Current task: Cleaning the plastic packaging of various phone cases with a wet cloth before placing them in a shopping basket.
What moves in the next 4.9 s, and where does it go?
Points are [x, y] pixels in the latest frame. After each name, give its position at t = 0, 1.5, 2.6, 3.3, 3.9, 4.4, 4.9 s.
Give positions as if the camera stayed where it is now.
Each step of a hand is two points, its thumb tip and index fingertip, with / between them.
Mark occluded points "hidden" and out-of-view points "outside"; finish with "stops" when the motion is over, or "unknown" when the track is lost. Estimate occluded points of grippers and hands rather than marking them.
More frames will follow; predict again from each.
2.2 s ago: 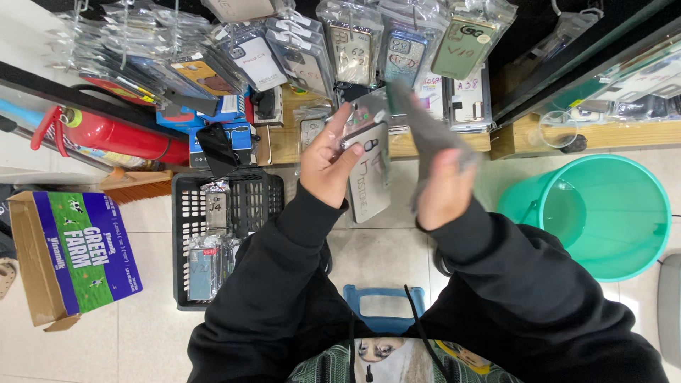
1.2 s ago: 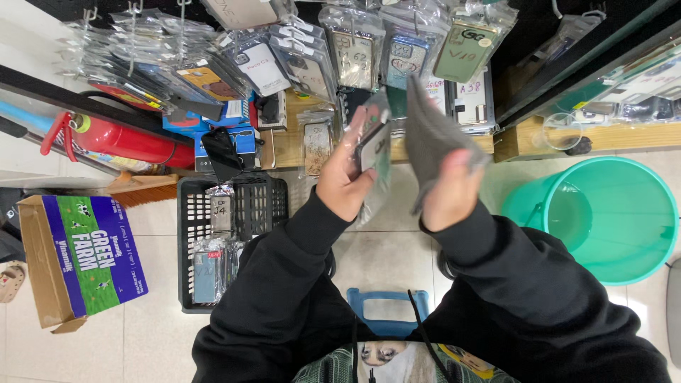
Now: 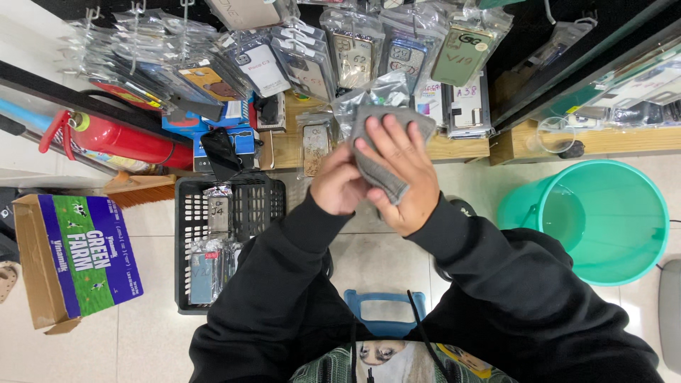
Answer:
J4+ phone case in clear plastic packaging: [372, 122] [361, 133] [292, 98] [358, 132] [346, 121] [343, 122] [394, 174]
gray cleaning cloth: [389, 147] [386, 134] [384, 176] [417, 156] [429, 137] [357, 173] [412, 130]
left hand: [366, 165]/[372, 144] [356, 142]/[363, 124] [255, 112]/[252, 86] [378, 150]/[361, 123] [362, 150]/[346, 130] [313, 128]/[350, 103] [407, 186]/[412, 145]
right hand: [368, 200]/[354, 143] [395, 186]/[373, 118] [397, 151]/[387, 146] [422, 114]/[420, 124] [416, 118]/[421, 106] [339, 235]/[326, 180] [417, 148]/[408, 92]

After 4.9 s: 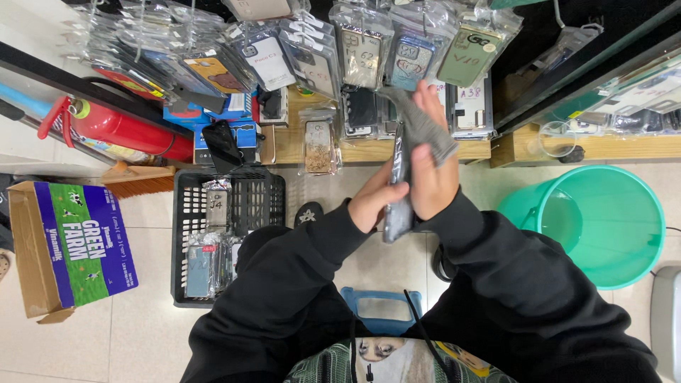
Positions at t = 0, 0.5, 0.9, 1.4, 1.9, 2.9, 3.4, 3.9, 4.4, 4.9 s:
J4+ phone case in clear plastic packaging: [400, 170] [348, 121] [389, 158] [395, 151] [347, 115] [390, 186] [375, 175] [375, 181] [362, 155] [378, 171]
gray cleaning cloth: [424, 126] [356, 191] [403, 139] [453, 111] [349, 194] [439, 127] [385, 154] [397, 160] [457, 123] [446, 130]
left hand: [414, 183]/[419, 142] [313, 114]/[360, 109] [373, 152]/[396, 133] [389, 183]/[385, 126] [304, 117]/[344, 100] [391, 186]/[394, 153] [380, 168]/[383, 145] [384, 182]/[393, 169] [366, 161]/[366, 129] [373, 176]/[384, 116]
right hand: [428, 143]/[420, 87] [337, 245]/[326, 187] [375, 186]/[383, 119] [486, 83]/[467, 88] [334, 248]/[320, 195] [452, 117]/[417, 92] [382, 208]/[356, 158] [402, 200]/[368, 166] [522, 77]/[458, 59] [445, 138]/[461, 110]

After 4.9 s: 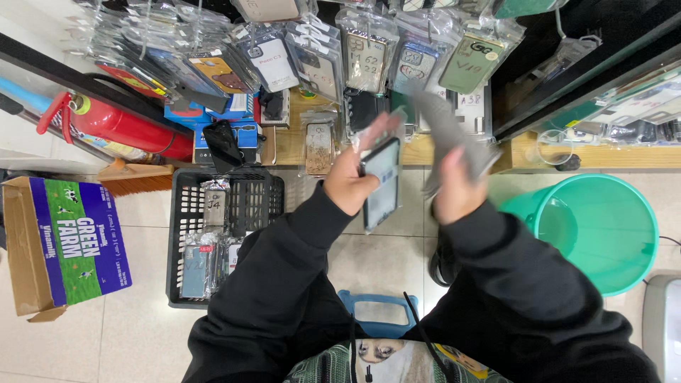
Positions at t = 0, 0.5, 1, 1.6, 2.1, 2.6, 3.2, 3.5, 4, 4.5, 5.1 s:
J4+ phone case in clear plastic packaging: [381, 176] [384, 196] [385, 191] [378, 197] [377, 204] [390, 203] [391, 212] [383, 203] [380, 206] [364, 175] [394, 198]
gray cleaning cloth: [449, 136] [390, 168] [413, 149] [385, 168] [388, 170] [425, 141] [400, 172] [397, 157] [408, 155] [441, 140] [423, 133]
left hand: [376, 180]/[388, 122] [387, 194]/[397, 158] [383, 190]/[386, 139] [386, 171]/[394, 135] [392, 195]/[402, 154] [381, 202]/[396, 148] [390, 196]/[403, 152] [389, 195]/[394, 141] [374, 191]/[382, 133] [352, 175]/[353, 112] [388, 207]/[408, 139]
right hand: [448, 144]/[463, 117] [388, 219]/[363, 166] [406, 159]/[396, 130] [395, 215]/[369, 152] [371, 210]/[350, 166] [417, 141]/[403, 121] [388, 222]/[366, 169] [395, 202]/[373, 159] [417, 182]/[393, 150] [458, 112]/[457, 111] [420, 134]/[409, 101]

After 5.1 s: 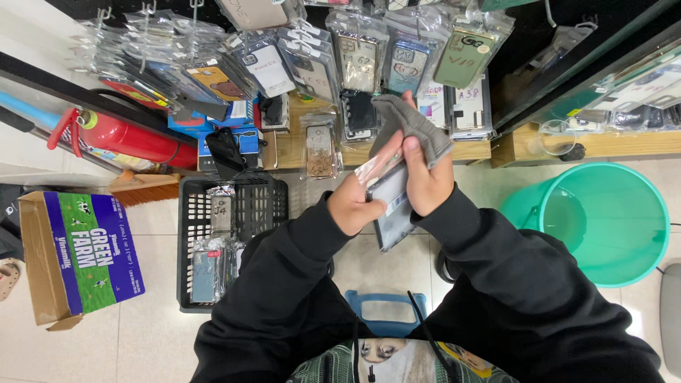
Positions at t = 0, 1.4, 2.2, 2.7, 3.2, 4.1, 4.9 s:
J4+ phone case in clear plastic packaging: [389, 194] [382, 166] [388, 136] [388, 155] [359, 104] [390, 140] [299, 93]
gray cleaning cloth: [413, 128] [428, 120] [388, 145] [430, 116] [352, 181] [461, 103] [396, 145]
left hand: [384, 203]/[400, 135] [375, 174]/[378, 134] [352, 145]/[389, 130] [386, 158]/[381, 119] [328, 126]/[349, 106] [371, 152]/[381, 122] [308, 113]/[290, 83]
right hand: [409, 129]/[398, 97] [422, 114]/[423, 95] [357, 189]/[357, 132] [445, 106]/[425, 77] [333, 229]/[321, 179] [486, 88]/[482, 74] [406, 129]/[395, 106]

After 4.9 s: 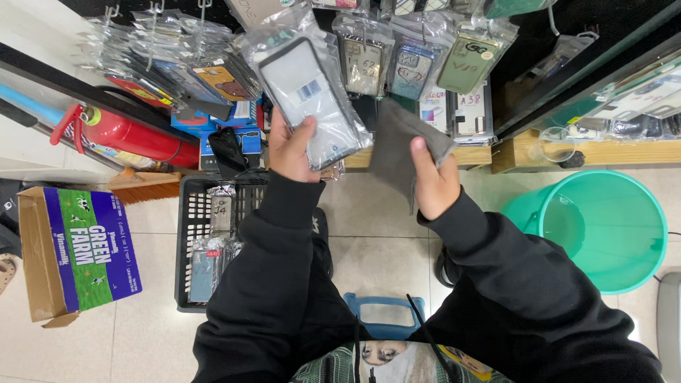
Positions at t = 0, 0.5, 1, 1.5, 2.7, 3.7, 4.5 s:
J4+ phone case in clear plastic packaging: [306, 96] [360, 116] [367, 120] [363, 124] [351, 139] [363, 118] [416, 161]
gray cleaning cloth: [402, 149] [404, 147] [449, 117] [397, 159] [391, 164] [373, 172] [444, 128]
left hand: [315, 115]/[297, 85] [368, 135]/[356, 104] [368, 139]/[356, 109] [372, 150]/[355, 107] [334, 129]/[338, 126] [333, 121]/[347, 124] [418, 201]/[418, 147]
right hand: [412, 133]/[401, 110] [386, 161]/[393, 114] [462, 109]/[475, 105] [389, 179]/[387, 132] [375, 186]/[379, 139] [349, 213]/[338, 169] [442, 138]/[447, 92]

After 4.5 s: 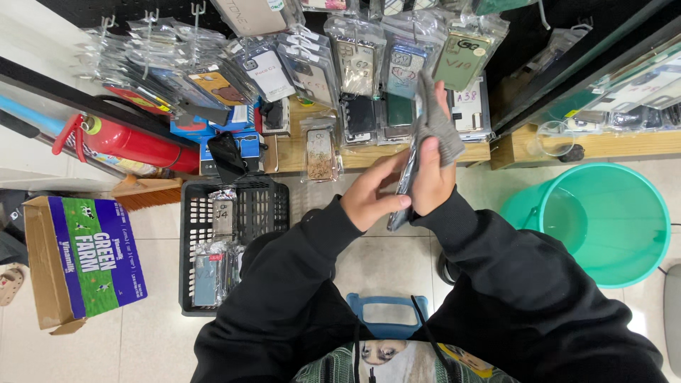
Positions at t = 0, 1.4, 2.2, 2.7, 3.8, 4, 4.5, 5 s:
J4+ phone case in clear plastic packaging: [411, 160] [432, 160] [332, 116] [394, 155] [324, 128] [349, 144] [298, 114] [347, 122]
gray cleaning cloth: [435, 126] [459, 112] [401, 180] [437, 131] [404, 167] [430, 142] [382, 186] [423, 140]
left hand: [413, 199]/[412, 146] [426, 204]/[425, 151] [339, 127]/[329, 110] [392, 184]/[393, 163] [360, 144]/[344, 120] [381, 171]/[368, 153] [333, 136]/[320, 119] [345, 126]/[344, 113]
right hand: [434, 136]/[438, 91] [466, 134]/[446, 98] [420, 190]/[405, 178] [454, 134]/[430, 88] [405, 155]/[404, 132] [430, 135]/[433, 114] [397, 141]/[403, 153] [406, 190]/[396, 121]

